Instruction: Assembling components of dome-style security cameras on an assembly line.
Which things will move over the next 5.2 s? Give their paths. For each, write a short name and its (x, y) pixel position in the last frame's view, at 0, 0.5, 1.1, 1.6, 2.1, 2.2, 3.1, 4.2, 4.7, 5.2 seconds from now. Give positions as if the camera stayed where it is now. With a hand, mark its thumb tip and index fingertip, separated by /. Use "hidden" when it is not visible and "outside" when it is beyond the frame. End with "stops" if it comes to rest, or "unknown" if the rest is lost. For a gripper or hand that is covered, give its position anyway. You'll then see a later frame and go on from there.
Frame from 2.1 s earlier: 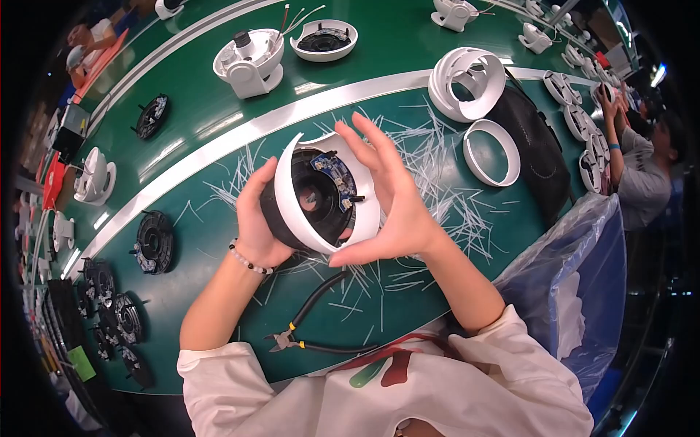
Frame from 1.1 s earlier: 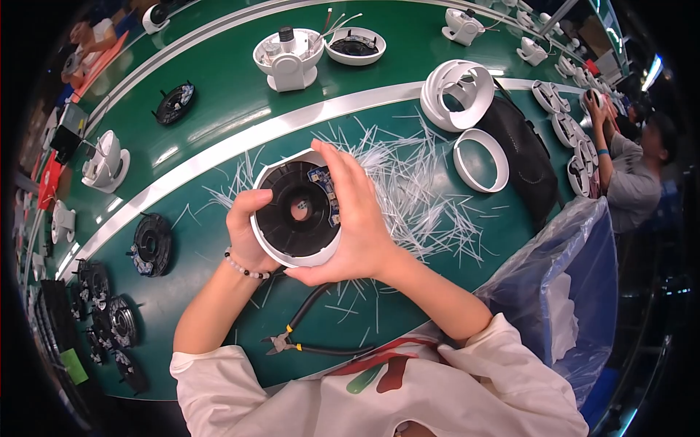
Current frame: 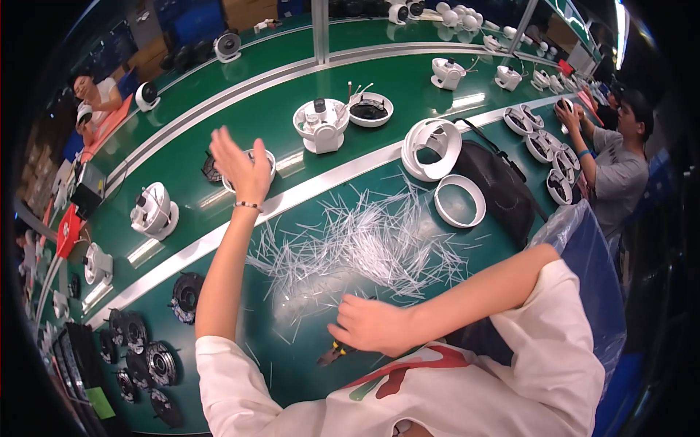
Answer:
black and yellow cutting pliers: (343, 346) (382, 106) (379, 102) (414, 73) (374, 56) (371, 54) (246, 135) (277, 127) (299, 120) (305, 65)
black disc with circuit board: (213, 167) (213, 167) hidden hidden (272, 137) (272, 136) (246, 371) (204, 373) (203, 367) (203, 367)
left hand: (259, 139)/(224, 126) (333, 97)/(332, 97) (354, 97)/(350, 99) (362, 118)/(359, 123) (260, 156)/(268, 141) (260, 151)/(264, 147) (243, 399)/(236, 379) (230, 393)/(204, 378) (184, 352)/(164, 319) (127, 217)/(128, 204)
right hand: (378, 338)/(337, 324) (413, 117)/(411, 99) (403, 110)/(398, 98) (436, 86)/(437, 71) (400, 71)/(402, 53) (398, 69)/(400, 51) (261, 135)/(269, 120) (296, 123)/(303, 109) (323, 118)/(325, 108) (333, 77)/(321, 50)

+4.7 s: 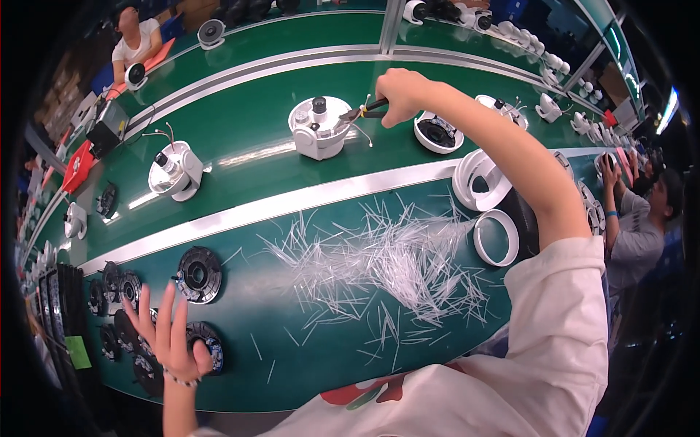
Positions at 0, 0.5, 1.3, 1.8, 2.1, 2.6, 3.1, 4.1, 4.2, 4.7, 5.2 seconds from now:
black and yellow cutting pliers: (365, 111) (394, 58) (225, 124) (241, 115) (239, 118) (261, 109) (288, 95) (293, 63) (294, 71) (386, 92) (291, 160)
black disc with circuit board: (106, 200) (106, 200) (106, 200) (106, 200) (106, 200) (106, 200) (106, 200) (162, 166) (163, 173) (158, 214) (165, 261)
white camera body with wires: (74, 221) (74, 221) (74, 221) (74, 221) (74, 221) (74, 221) (74, 221) (74, 221) (74, 221) (74, 221) (112, 193)
left hand: (196, 340)/(177, 299) (150, 170)/(155, 155) (199, 149)/(210, 135) (204, 143)/(209, 135) (206, 137)/(218, 130) (223, 133)/(222, 131) (229, 101)/(230, 99) (174, 182)/(165, 155) (175, 178)/(171, 162) (163, 226)/(164, 223) (116, 195)/(120, 201)
right hand: (393, 118)/(397, 108) (423, 83)/(413, 48) (253, 123)/(240, 106) (273, 116)/(265, 100) (271, 117)/(261, 101) (291, 107)/(271, 89) (312, 94)/(305, 83) (335, 75)/(306, 37) (349, 83)/(312, 37) (446, 117)/(402, 46) (353, 170)/(293, 113)

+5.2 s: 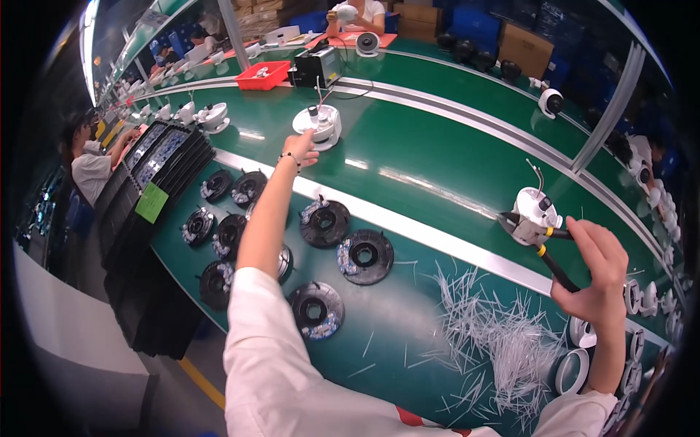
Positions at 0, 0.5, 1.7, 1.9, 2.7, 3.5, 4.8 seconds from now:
black and yellow cutting pliers: (547, 243) (518, 227) (563, 263) (534, 345) hidden hidden (450, 395)
white camera body with wires: (317, 126) (356, 125) (507, 208) (506, 175) (446, 146) (596, 241) (596, 241)
left hand: (311, 129)/(307, 136) (351, 143)/(349, 127) (478, 227)/(484, 185) (489, 198)/(491, 167) (449, 160)/(452, 161) outside outside
right hand: (571, 274)/(574, 220) (530, 267)/(534, 215) (559, 310)/(580, 284) (519, 382)/(547, 348) (438, 420)/(445, 405) outside outside

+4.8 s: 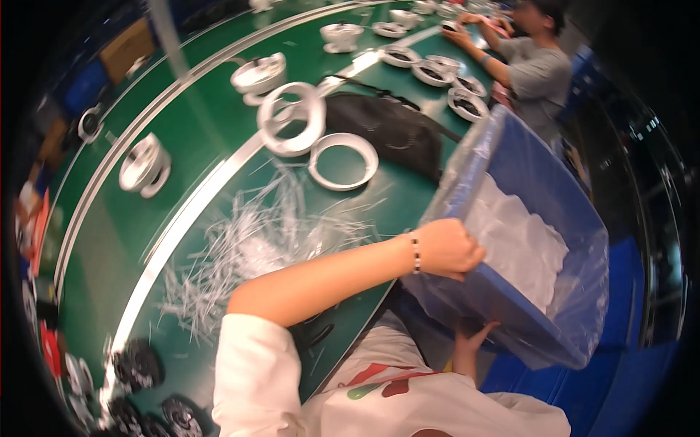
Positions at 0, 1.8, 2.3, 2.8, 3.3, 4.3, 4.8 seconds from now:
blue bin with plastic liner: (514, 240) (467, 216) stops
white housing ring: (343, 162) (343, 162) (343, 162) (335, 163) (349, 161) (330, 203) (326, 207)
black disc with circuit board: (142, 365) (142, 365) (142, 365) (142, 365) (142, 365) (199, 216) (194, 216)

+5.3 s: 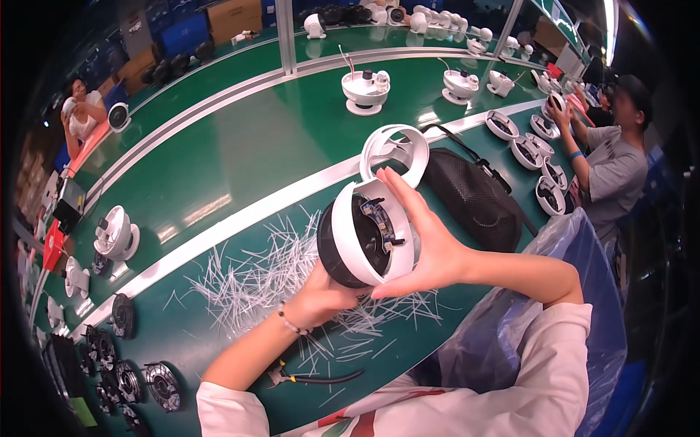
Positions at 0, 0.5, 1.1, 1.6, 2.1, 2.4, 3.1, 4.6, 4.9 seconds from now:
black and yellow cutting pliers: (297, 375) (297, 375) (297, 375) (297, 375) (297, 375) (297, 375) (297, 375) (447, 159) (348, 179)
white housing ring: (374, 233) (363, 252) (354, 260) (346, 246) (240, 175) (251, 163) (308, 135) stops
black disc with circuit board: (355, 238) (352, 253) (353, 259) (345, 248) (240, 176) (252, 164) (306, 135) stops
pile of white cable tie offcuts: (279, 279) (279, 279) (279, 279) (279, 279) (279, 279) (279, 279) (279, 279) (341, 279) (335, 296)
left hand: (354, 284)/(362, 229) (312, 222)/(356, 215) (301, 214)/(364, 215) (315, 230)/(350, 210) (212, 167)/(230, 162) (226, 155)/(226, 157) (141, 298)/(126, 267) (319, 258)/(306, 223) (320, 237)/(339, 206)
right hand: (379, 293)/(392, 170) (375, 309)/(369, 194) (377, 311)/(350, 204) (352, 301)/(365, 187) (352, 327)/(330, 289) (364, 375)/(299, 339) (358, 359)/(313, 341) (512, 171)/(487, 191) (409, 176)/(405, 203)

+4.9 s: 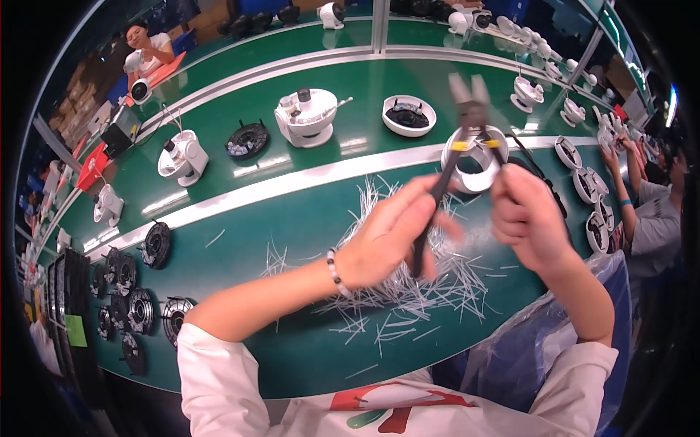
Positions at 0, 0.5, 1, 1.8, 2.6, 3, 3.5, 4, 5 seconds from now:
black and yellow cutting pliers: (472, 151) (443, 113) (487, 65) (433, 68) (430, 91) (441, 93) (480, 63) (368, 54) (331, 73)
black disc with circuit board: (247, 140) (247, 140) (247, 140) (247, 140) (247, 140) (247, 140) (247, 140) (301, 101) (203, 241)
left hand: (430, 198)/(439, 178) (459, 224)/(444, 200) (270, 182)/(289, 178) (383, 99)/(384, 93) (411, 91)/(403, 88) (423, 93)/(416, 91) (363, 162)/(376, 150) (332, 166)/(334, 158) (225, 297)/(214, 265)
right hand: (511, 167)/(501, 190) (450, 149)/(418, 133) (507, 84)/(475, 82) (460, 83)/(448, 62) (453, 106)/(447, 93) (462, 108)/(461, 98) (501, 79)/(499, 67) (404, 68)/(388, 42) (365, 71)/(348, 59)

